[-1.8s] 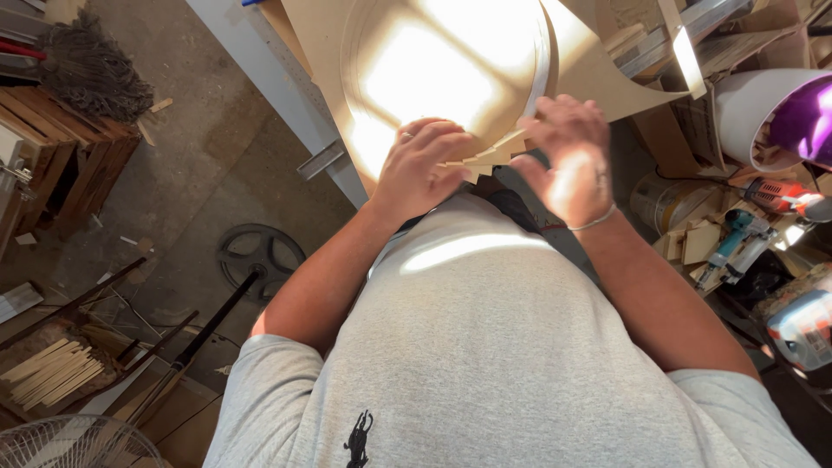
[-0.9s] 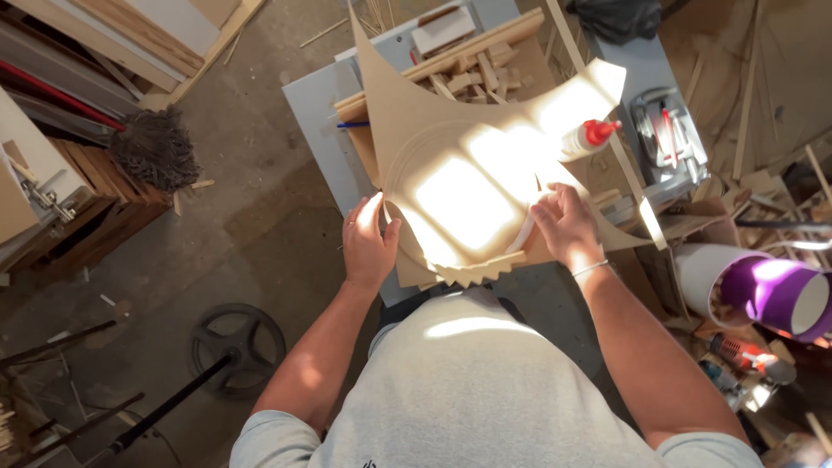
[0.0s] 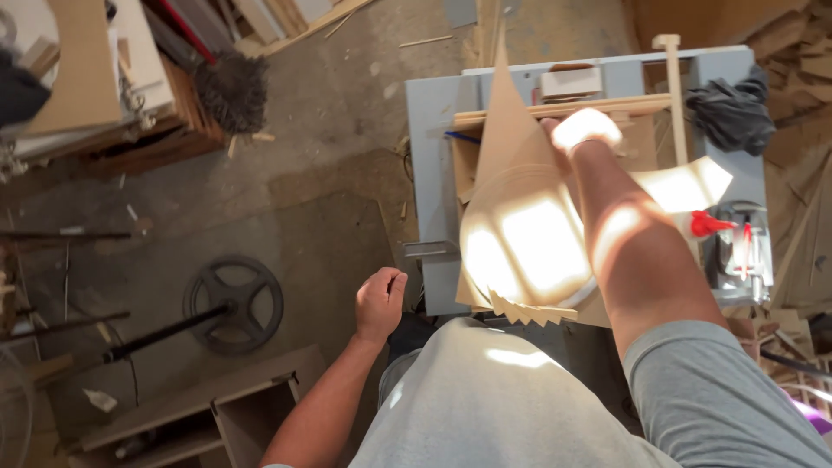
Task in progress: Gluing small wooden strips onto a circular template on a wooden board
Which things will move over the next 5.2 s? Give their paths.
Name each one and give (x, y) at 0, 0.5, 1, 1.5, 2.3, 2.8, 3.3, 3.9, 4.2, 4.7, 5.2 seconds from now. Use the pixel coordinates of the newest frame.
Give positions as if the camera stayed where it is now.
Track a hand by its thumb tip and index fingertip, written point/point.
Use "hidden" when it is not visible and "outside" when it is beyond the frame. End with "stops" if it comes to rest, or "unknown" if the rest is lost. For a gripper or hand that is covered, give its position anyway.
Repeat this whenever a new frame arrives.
tapered wooden strip: hidden hidden hidden (546, 261) (572, 296) (560, 301) (561, 303) (563, 302) (555, 303) (561, 300) (562, 300)
left hand: (404, 275)/(403, 282) (440, 227)/(435, 228) (429, 245)/(426, 248) (462, 261)/(463, 262) (571, 307)/(565, 307) (539, 311)/(538, 307) (546, 297)/(549, 297) (552, 281)/(552, 288) (555, 286)/(548, 282) (551, 283)/(548, 282) (552, 291)/(546, 281)
right hand: (540, 123)/(563, 134) (567, 129)/(573, 133) (557, 241)/(549, 232) (562, 262)/(570, 253) (597, 312)/(594, 295) (591, 308)/(592, 295) (583, 308)/(584, 295) (584, 310)/(586, 290) (580, 307)/(581, 301) (578, 307)/(572, 304) (573, 305)/(570, 304)

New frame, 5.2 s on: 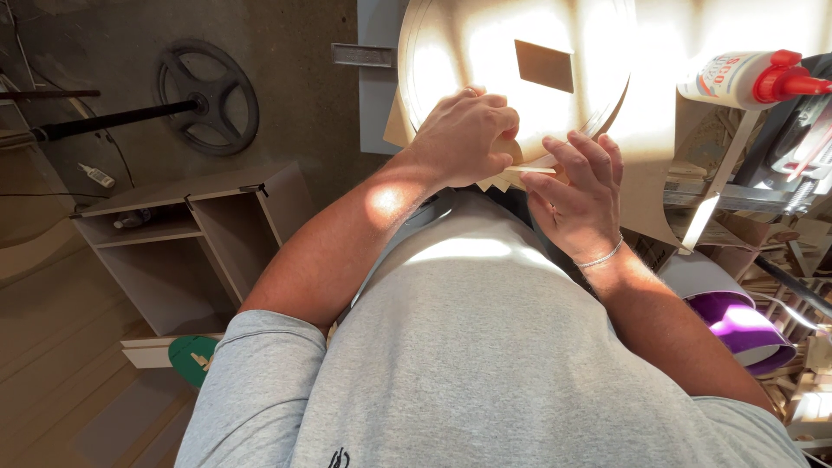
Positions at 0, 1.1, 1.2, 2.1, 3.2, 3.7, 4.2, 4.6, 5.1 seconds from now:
tapered wooden strip: (543, 66) (543, 66) (543, 66) (543, 66) (547, 164) (544, 165) (544, 164) (544, 166) (584, 142)
left hand: (508, 157)/(505, 142) (506, 169)/(506, 140) (505, 170)/(506, 140) (515, 153)/(508, 142) (536, 137)/(527, 144) (531, 151)/(524, 161) (522, 153)/(527, 167) (520, 144)/(523, 161) (545, 127)/(561, 115)
right hand: (532, 181)/(527, 178) (526, 180)/(527, 185) (526, 179)/(527, 185) (532, 145)/(548, 114) (568, 173)/(576, 161) (566, 174)/(569, 165) (565, 175)/(566, 164) (567, 178)/(568, 162) (600, 157)/(600, 152)

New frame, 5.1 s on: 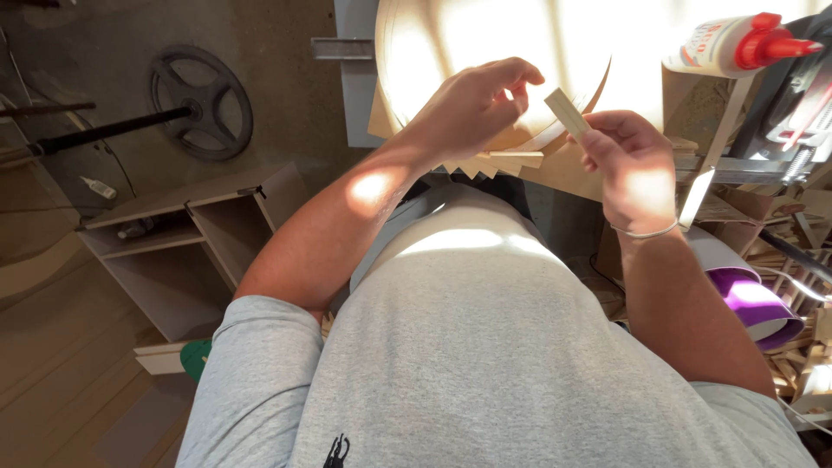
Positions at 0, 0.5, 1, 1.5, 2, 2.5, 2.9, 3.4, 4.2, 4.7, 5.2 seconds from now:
tapered wooden strip: (519, 159) (519, 159) (519, 159) (519, 159) (524, 157) (522, 148) (539, 135) (526, 174) (409, 138) (357, 107) (471, 152)
tapered wooden strip: (568, 116) (554, 121) (557, 109) (526, 110) (526, 101) stops
left hand: (523, 101)/(540, 88) (570, 149)/(561, 88) (546, 107)/(552, 94) (400, 87)/(410, 97) (321, 159)/(356, 168) (344, 158)/(366, 188) (498, 208)/(475, 120) (517, 149)/(533, 150) (281, 115)/(415, 20) (115, 68)/outside (270, 27)/(323, 112)
right hand: (583, 130)/(583, 124) (578, 136)/(571, 139) (553, 139)/(581, 105) (550, 94)/(554, 76) (529, 172)/(537, 152) (538, 158)/(544, 148) (559, 152)/(545, 150) (548, 179)/(529, 186) (418, 183)/(426, 162) (357, 151)/(346, 112) (479, 163)/(464, 157)

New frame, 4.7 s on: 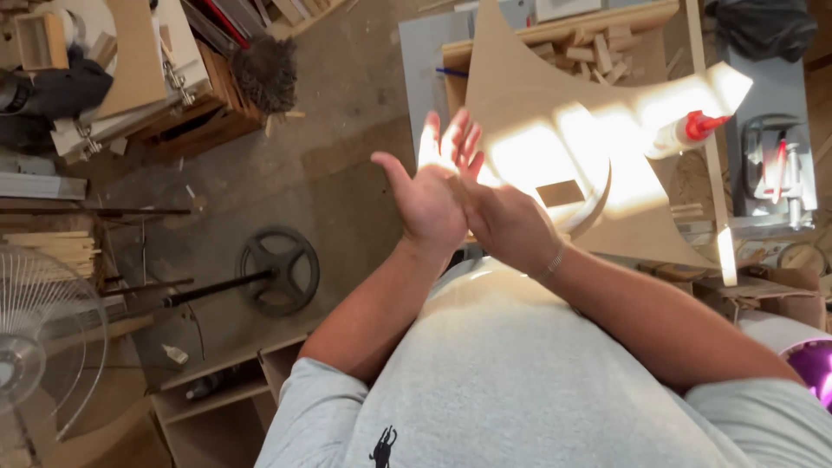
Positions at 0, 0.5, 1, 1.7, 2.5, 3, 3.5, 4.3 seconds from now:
tapered wooden strip: (462, 192) (534, 222) (548, 215) (591, 211) (575, 225) (561, 228) stops
left hand: (365, 160)/(434, 111) (420, 149)/(441, 197) (549, 202)/(558, 180) (552, 180)/(560, 188) (526, 185)/(529, 195) (536, 188)/(511, 220) (541, 204)/(516, 214) (551, 228)/(545, 229)
right hand: (468, 213)/(462, 187) (545, 223)/(534, 221) (558, 214)/(546, 211) (600, 217)/(602, 202) (592, 226)/(587, 215) (584, 230)/(575, 218) stops

